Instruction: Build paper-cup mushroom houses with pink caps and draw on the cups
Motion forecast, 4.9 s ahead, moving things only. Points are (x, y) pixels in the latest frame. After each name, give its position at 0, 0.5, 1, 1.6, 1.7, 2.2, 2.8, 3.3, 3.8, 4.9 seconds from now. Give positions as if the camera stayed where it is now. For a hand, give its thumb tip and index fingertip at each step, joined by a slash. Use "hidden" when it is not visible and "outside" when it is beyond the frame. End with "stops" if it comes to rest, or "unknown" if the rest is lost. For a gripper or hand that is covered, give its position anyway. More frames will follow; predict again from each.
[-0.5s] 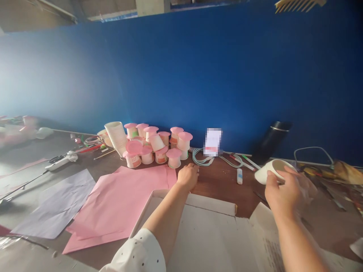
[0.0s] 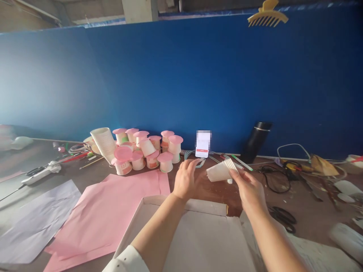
stack of white paper cups: (221, 171) (211, 173) (211, 174) (211, 175) (213, 175) (225, 169) (215, 163) (181, 164) hidden (297, 206)
plain white paper cup: hidden hidden hidden (195, 174) (196, 174) (200, 169) (195, 164) (194, 176) (202, 171) (191, 160)
left hand: (204, 172)/(199, 160) (204, 182)/(205, 165) (203, 182)/(204, 166) (193, 181)/(196, 169) (193, 181)/(196, 169) (197, 179)/(194, 165) (200, 170)/(196, 168) (199, 179)/(195, 172) (200, 181)/(194, 173) (193, 168)/(184, 161)
right hand: (230, 168)/(230, 169) (213, 182)/(211, 182) (213, 181)/(214, 185) (215, 180)/(219, 189) (216, 180)/(219, 188) (231, 170)/(232, 170) (227, 167)/(225, 164) (196, 174)/(194, 173) unknown

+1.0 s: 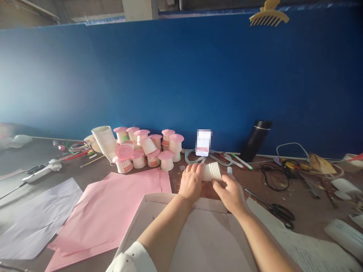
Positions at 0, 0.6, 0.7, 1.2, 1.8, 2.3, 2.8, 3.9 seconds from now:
stack of white paper cups: (212, 172) (212, 173) (213, 173) (226, 167) (215, 161) (182, 161) hidden (297, 202)
plain white paper cup: hidden (196, 172) (197, 173) (201, 167) (196, 162) (195, 174) (203, 169) (192, 158)
left hand: (204, 180)/(205, 164) (194, 179)/(197, 167) (194, 179)/(197, 167) (198, 177)/(195, 163) (201, 168)/(197, 166) (200, 177)/(196, 170) (201, 179)/(195, 171) (194, 167)/(185, 159)
right hand: (214, 179)/(215, 183) (216, 178)/(220, 186) (217, 178)/(220, 186) (232, 168)/(233, 169) (228, 165)/(226, 162) (197, 171)/(195, 171) unknown

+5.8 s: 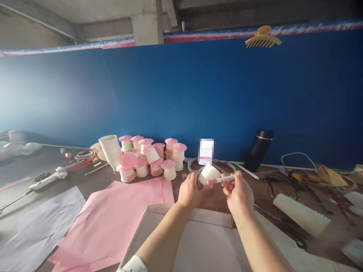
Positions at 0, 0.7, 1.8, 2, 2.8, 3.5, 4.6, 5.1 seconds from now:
plain white paper cup: (209, 175) (211, 180) (217, 190) (219, 187) (210, 186) (210, 186) (203, 174) (205, 174)
white marker with pink end: (225, 179) (227, 177) (230, 179) (231, 179) (228, 184) (223, 185) (227, 184) (221, 186)
pink marker cap: (212, 182) (212, 184) hidden hidden hidden (196, 187) hidden hidden
left hand: (209, 184)/(201, 177) (212, 186)/(211, 186) (215, 188)/(212, 191) (217, 188)/(213, 191) (193, 184)/(194, 186) (189, 182)/(187, 173) (207, 180)/(207, 175) (209, 180)/(206, 172)
right hand: (235, 166)/(230, 174) (224, 174)/(222, 177) (224, 176)/(221, 183) (225, 174)/(224, 181) (224, 181)/(221, 182) (218, 183)/(217, 185) (225, 178)/(222, 179) (220, 180)/(217, 181)

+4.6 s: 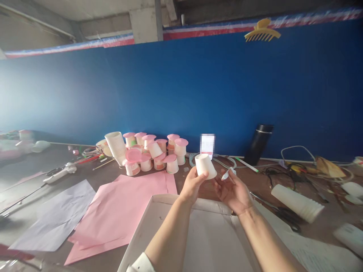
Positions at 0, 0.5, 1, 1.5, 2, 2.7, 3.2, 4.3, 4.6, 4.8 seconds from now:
white marker with pink end: (227, 175) (222, 176) (225, 175) (226, 171) (226, 185) stops
left hand: (208, 171)/(209, 167) (210, 171)/(207, 165) (200, 166)/(209, 175) (196, 169)/(196, 170) (200, 171)/(201, 172) (198, 170)/(202, 171) (202, 171)/(203, 172) (211, 172)/(210, 176) stops
right hand: (225, 169)/(222, 171) (221, 172)/(218, 173) (223, 170)/(222, 171) (223, 168)/(220, 169) (214, 176)/(220, 176) stops

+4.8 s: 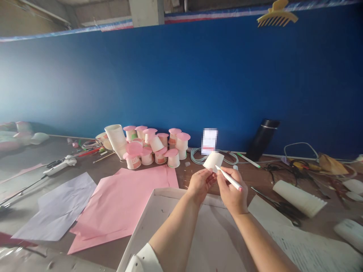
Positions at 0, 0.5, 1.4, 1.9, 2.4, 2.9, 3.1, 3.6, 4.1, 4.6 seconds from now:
left hand: (214, 168)/(213, 171) (214, 167)/(213, 171) (214, 167)/(213, 170) (213, 167)/(212, 170) (212, 167)/(212, 170) (211, 167)/(211, 170) (211, 167)/(211, 170) (206, 167)/(209, 168) stops

